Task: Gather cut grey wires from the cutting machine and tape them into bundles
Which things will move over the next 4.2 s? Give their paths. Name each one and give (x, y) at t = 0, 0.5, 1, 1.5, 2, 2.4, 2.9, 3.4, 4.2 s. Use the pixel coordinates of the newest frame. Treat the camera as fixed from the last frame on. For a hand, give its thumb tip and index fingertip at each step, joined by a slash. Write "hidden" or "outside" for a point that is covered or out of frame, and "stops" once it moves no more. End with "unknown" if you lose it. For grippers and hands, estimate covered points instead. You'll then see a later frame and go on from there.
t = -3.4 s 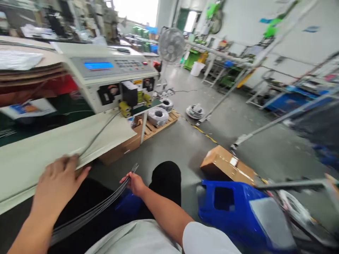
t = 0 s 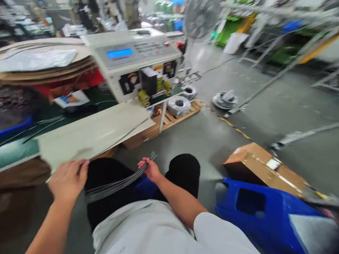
bundle of cut grey wires: (119, 185) (121, 185) (126, 185) (128, 184) (127, 183) (127, 182) (126, 185) (125, 182) (124, 185)
single grey wire: (98, 155) (101, 207) hidden hidden hidden hidden hidden hidden hidden
single grey wire: hidden (111, 139) (111, 139) (111, 139) (111, 139) (111, 139) (52, 167) (96, 195) hidden
left hand: (86, 168)/(85, 163) (101, 210)/(106, 204) (103, 198)/(106, 184) (108, 197)/(115, 187) (117, 156)/(113, 141) (120, 144)/(105, 125) (102, 153)/(102, 152) (103, 194)/(105, 192) (112, 189)/(115, 188)

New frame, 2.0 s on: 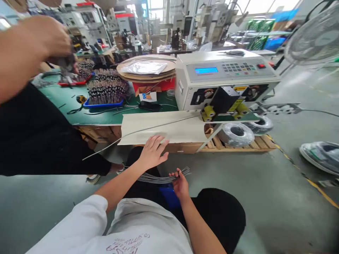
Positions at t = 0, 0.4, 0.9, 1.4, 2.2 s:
single grey wire: (139, 131) (139, 131) (159, 142) (149, 174) hidden
left hand: (166, 153)/(169, 139) (173, 144)/(169, 124) (158, 144)/(157, 143) (144, 177)/(145, 175) (148, 177)/(150, 177)

